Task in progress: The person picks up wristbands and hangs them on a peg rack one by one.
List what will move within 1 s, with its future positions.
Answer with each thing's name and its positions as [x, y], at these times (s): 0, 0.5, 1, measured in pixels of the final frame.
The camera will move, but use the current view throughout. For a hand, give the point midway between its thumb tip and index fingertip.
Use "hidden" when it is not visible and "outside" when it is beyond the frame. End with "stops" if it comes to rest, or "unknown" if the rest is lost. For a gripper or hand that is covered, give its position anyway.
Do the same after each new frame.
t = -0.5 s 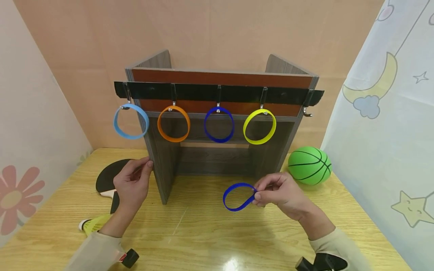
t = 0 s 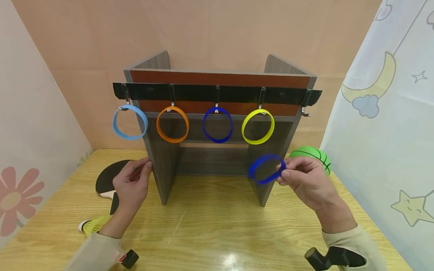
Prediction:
dark blue wristband: [267, 169] [299, 134] [305, 127]
right hand: [291, 174] [314, 150] [319, 142]

